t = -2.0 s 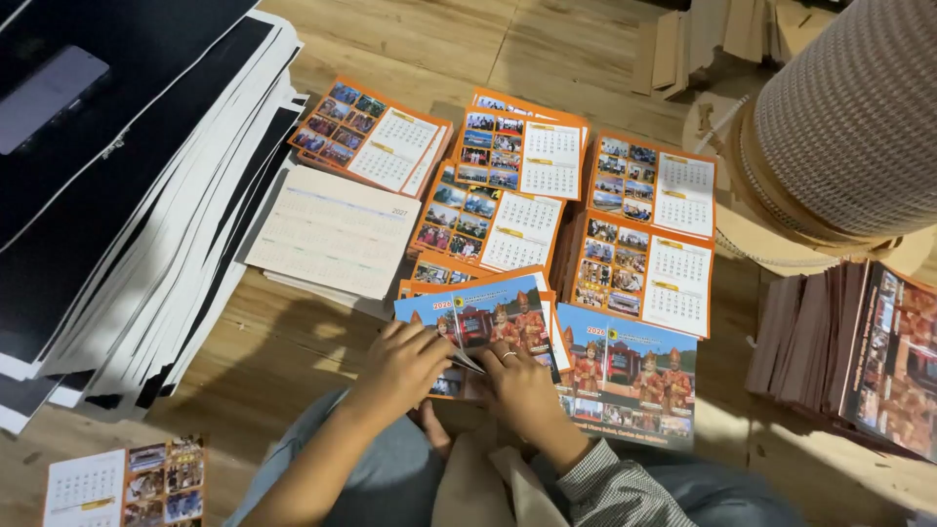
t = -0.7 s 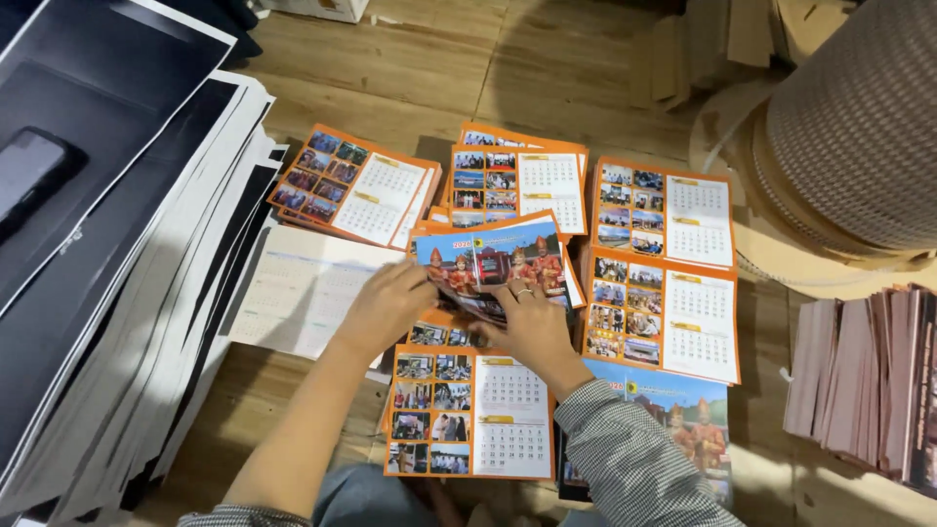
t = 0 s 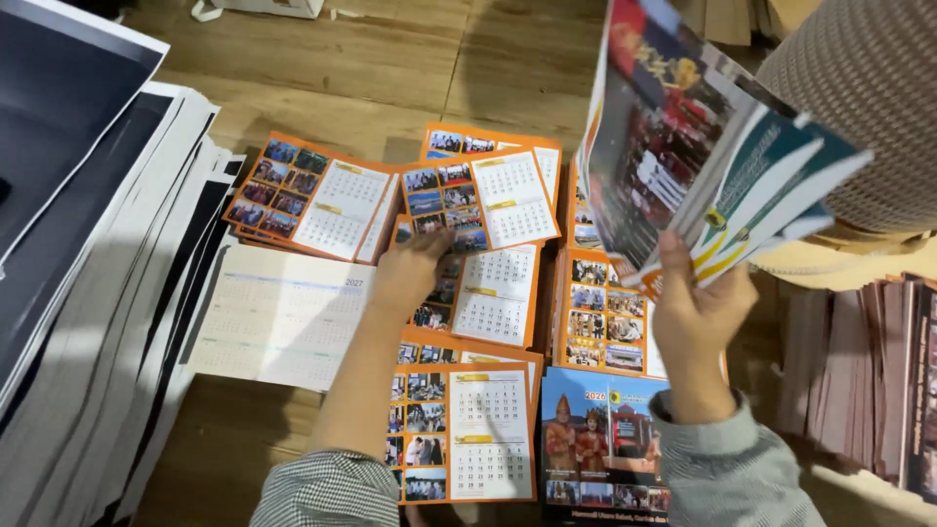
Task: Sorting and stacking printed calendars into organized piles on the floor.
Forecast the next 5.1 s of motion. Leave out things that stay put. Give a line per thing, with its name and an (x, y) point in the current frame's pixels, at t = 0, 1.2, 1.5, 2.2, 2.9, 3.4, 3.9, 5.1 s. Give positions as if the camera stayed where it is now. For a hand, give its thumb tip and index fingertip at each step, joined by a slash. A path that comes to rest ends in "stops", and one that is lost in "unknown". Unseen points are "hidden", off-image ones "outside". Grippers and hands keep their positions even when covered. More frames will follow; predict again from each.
bundle of calendar pages with blue cover: (703, 154) (464, 284) (537, 231) (552, 328) (431, 405) (434, 409) (434, 409) (414, 443)
orange calendar page: (312, 198) (310, 198) (307, 220) (363, 308) (422, 483) (396, 483) hidden hidden
white year-overview calendar page: (283, 315) (283, 315) (283, 315) (283, 315) (283, 315) (283, 315) (273, 322) (381, 485)
left hand: (446, 261)/(453, 235) (346, 244)/(345, 244) (373, 279)/(372, 283) (402, 357)/(400, 350) (371, 516)/(367, 447) (338, 473)/(334, 479) (309, 405)/(304, 373) (330, 525)/(314, 496)
right hand: (664, 236)/(686, 221) (487, 333)/(468, 305) (537, 276)/(551, 281) (575, 408)/(588, 373) (480, 453)/(432, 424) (439, 481)/(430, 434) (455, 466)/(426, 425) (469, 489)/(423, 460)

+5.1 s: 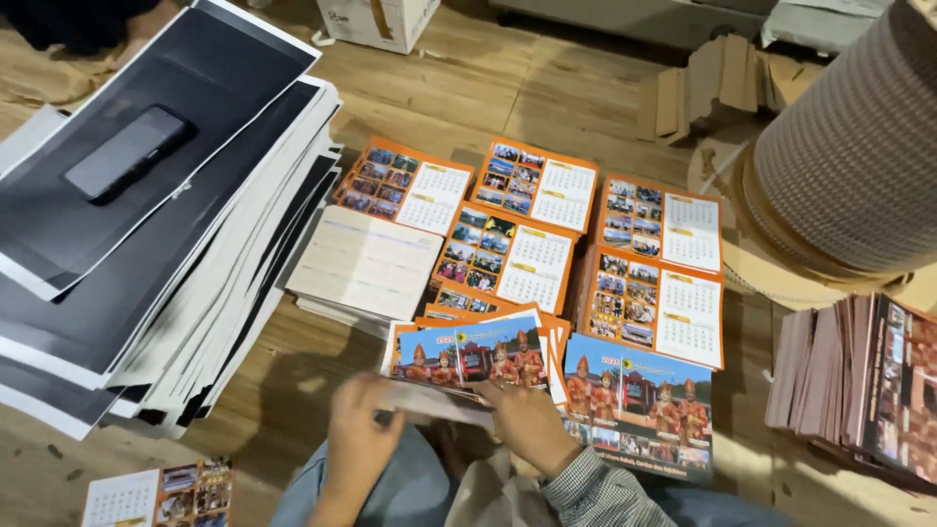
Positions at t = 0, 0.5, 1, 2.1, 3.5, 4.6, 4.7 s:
bundle of calendar pages with blue cover: (471, 359) (462, 408) (508, 360) (608, 319) (927, 404) stops
bundle of calendar pages with blue cover: hidden hidden hidden hidden (703, 334) (687, 310) (689, 309)
left hand: (397, 412)/(390, 385) (428, 406)/(426, 389) (447, 381)/(423, 366) (453, 365)/(437, 349) (652, 337)/(646, 293) (667, 309)/(674, 307) (676, 278)/(682, 266)
right hand: (508, 407)/(472, 382) (470, 509)/(457, 430) (592, 379)/(594, 371) (689, 374)/(668, 375) (730, 383)/(740, 366) (676, 324)/(661, 318) (662, 330)/(664, 318)

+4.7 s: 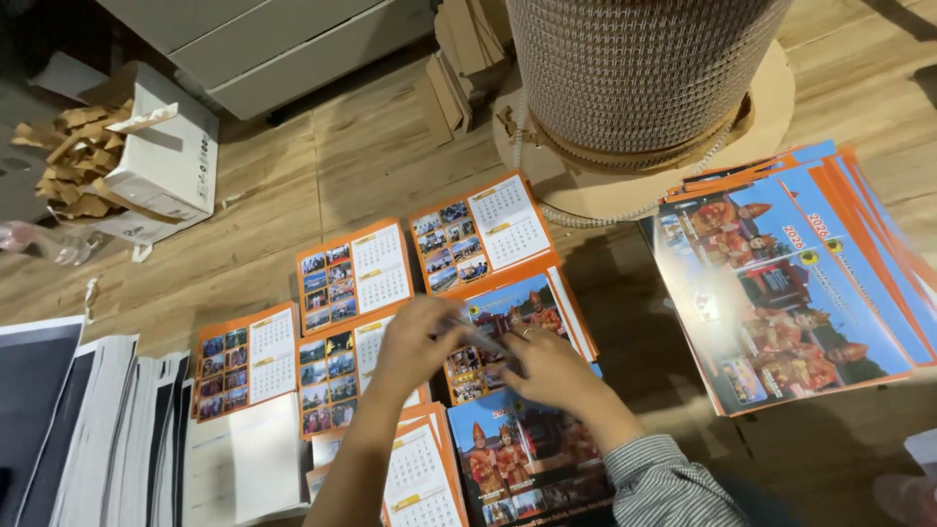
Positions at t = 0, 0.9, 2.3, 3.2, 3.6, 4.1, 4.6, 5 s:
bundle of calendar pages with blue cover: (505, 334) (573, 238) (386, 426) (356, 521) (293, 459) (344, 359) (348, 355) (344, 363)
left hand: (465, 321)/(461, 308) (452, 282)/(453, 285) outside/(361, 522) outside (177, 505)/(187, 491) (362, 412)/(359, 397) (338, 398)/(339, 393) (308, 396)/(303, 396)
right hand: (493, 371)/(502, 346) (591, 288)/(607, 264) (443, 484)/(425, 424) outside (337, 485)/(335, 477) (358, 410)/(359, 401) (387, 383)/(384, 378) (371, 385)/(373, 381)

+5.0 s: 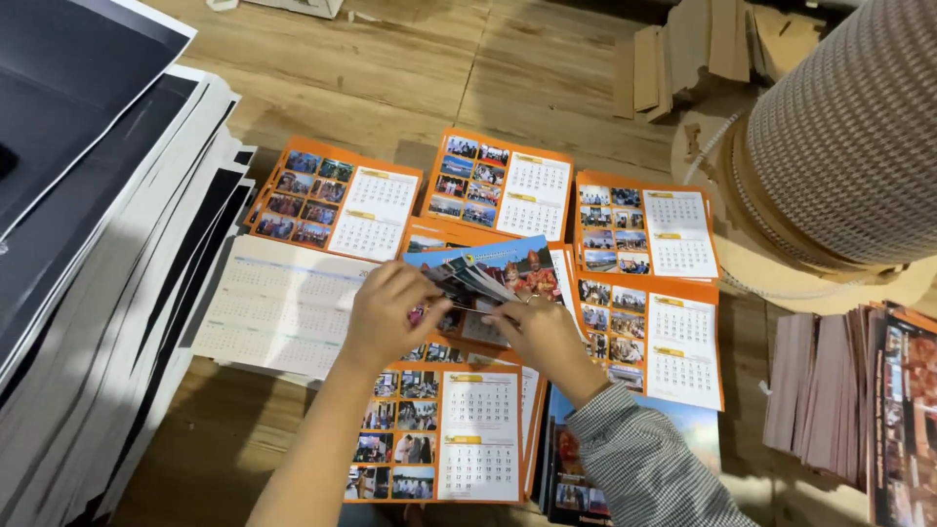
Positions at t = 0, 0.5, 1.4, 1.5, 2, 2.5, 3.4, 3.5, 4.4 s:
bundle of calendar pages with blue cover: (490, 285) (490, 293) (740, 285) (743, 282) (830, 271) (498, 302) (747, 363) (738, 362) (717, 360)
orange calendar page: (499, 184) (499, 184) (499, 190) (500, 183) (506, 214) (498, 210) (503, 224) (507, 216) (501, 193)
left hand: (452, 302)/(440, 297) (442, 315)/(435, 316) (490, 232)/(497, 218) (491, 232)/(502, 219) (511, 248)/(519, 238) (462, 352)/(480, 352) (493, 286)/(486, 250) (500, 272)/(490, 233) (489, 278)/(482, 245)
right hand: (492, 321)/(493, 317) (493, 335)/(493, 330) (767, 334)/(776, 310) (770, 337)/(776, 311) (790, 363)/(798, 334) (502, 364)/(500, 344) (785, 410)/(791, 416) (779, 405)/(785, 419) (758, 393)/(761, 410)

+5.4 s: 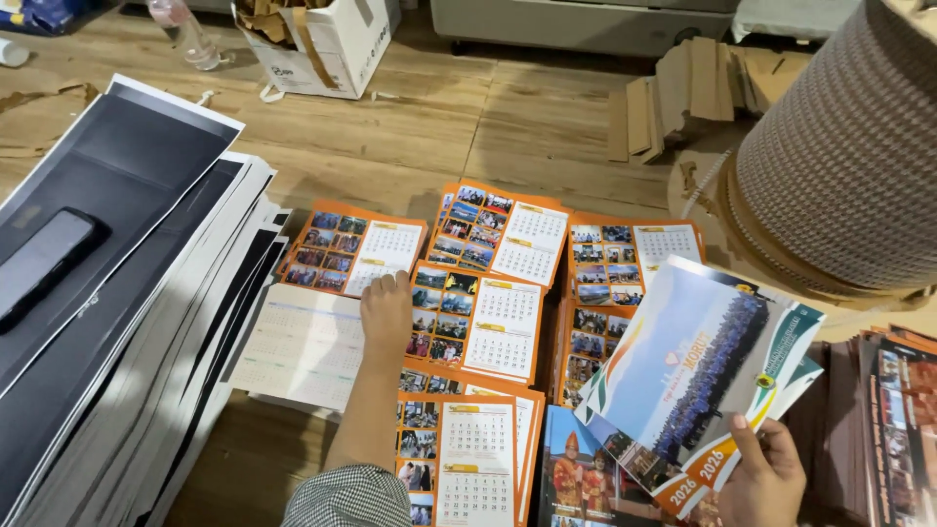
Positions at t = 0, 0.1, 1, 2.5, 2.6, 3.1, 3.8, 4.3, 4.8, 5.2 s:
bundle of calendar pages with blue cover: (700, 384) (700, 386) (488, 453) (503, 507) (487, 494) (476, 486) (515, 472) (516, 488) (518, 492) (515, 497)
orange calendar page: (351, 253) (355, 256) (475, 514) hidden hidden hidden hidden hidden hidden hidden
left hand: (397, 286)/(398, 284) (392, 291)/(395, 275) (443, 524)/(448, 502) outside/(380, 499) (389, 523)/outside (432, 514)/(369, 462) (434, 508)/(436, 498) (437, 510)/(420, 514) (434, 503)/(427, 504) outside/(419, 518)
right hand: (743, 416)/(753, 430) (742, 417)/(749, 429) (501, 513)/(482, 496) outside/(588, 505) outside/(582, 491) (543, 514)/(585, 475) (599, 499)/(606, 474) (607, 512)/(607, 493) (603, 521)/(602, 507) (604, 520)/(621, 507)

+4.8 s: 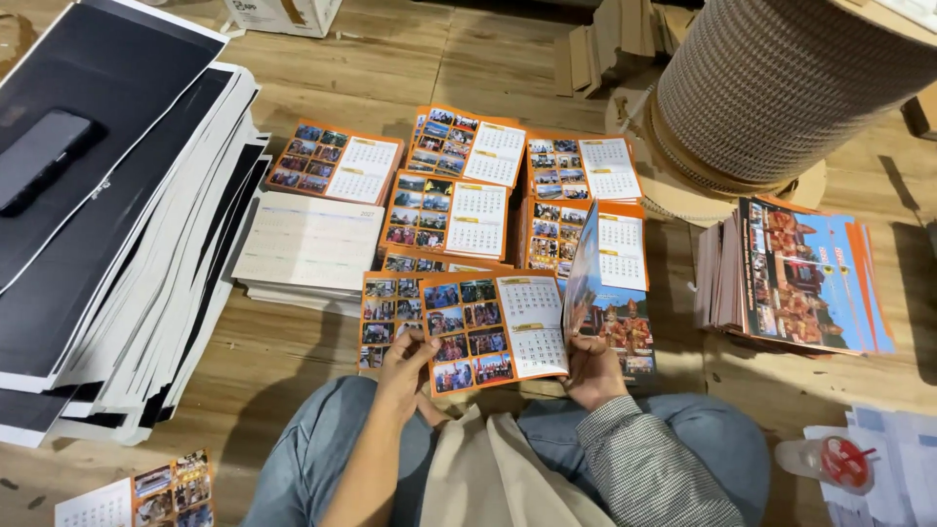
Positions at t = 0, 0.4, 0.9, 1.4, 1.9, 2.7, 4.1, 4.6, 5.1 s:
bundle of calendar pages with blue cover: (505, 325) (505, 320) (497, 364) (516, 337) (511, 335) (493, 347) (469, 327) (641, 236) (802, 271)
white year-overview calendar page: (309, 243) (309, 243) (309, 243) (309, 239) (306, 241) (439, 385) hidden hidden hidden
left hand: (438, 340)/(432, 344) (440, 360)/(433, 333) (434, 381)/(431, 349) (345, 292)/(347, 270) (323, 292)/(331, 293) (449, 378)/(443, 383) (430, 329)/(419, 320) (444, 333)/(428, 301) (426, 323)/(388, 292)
right hand: (571, 338)/(569, 329) (571, 340)/(583, 328) (568, 363)/(574, 341) (569, 341)/(575, 340) (570, 337)/(576, 336) (549, 358)/(549, 357) (556, 352)/(558, 337) (685, 318)/(681, 307) (803, 329)/(792, 343)

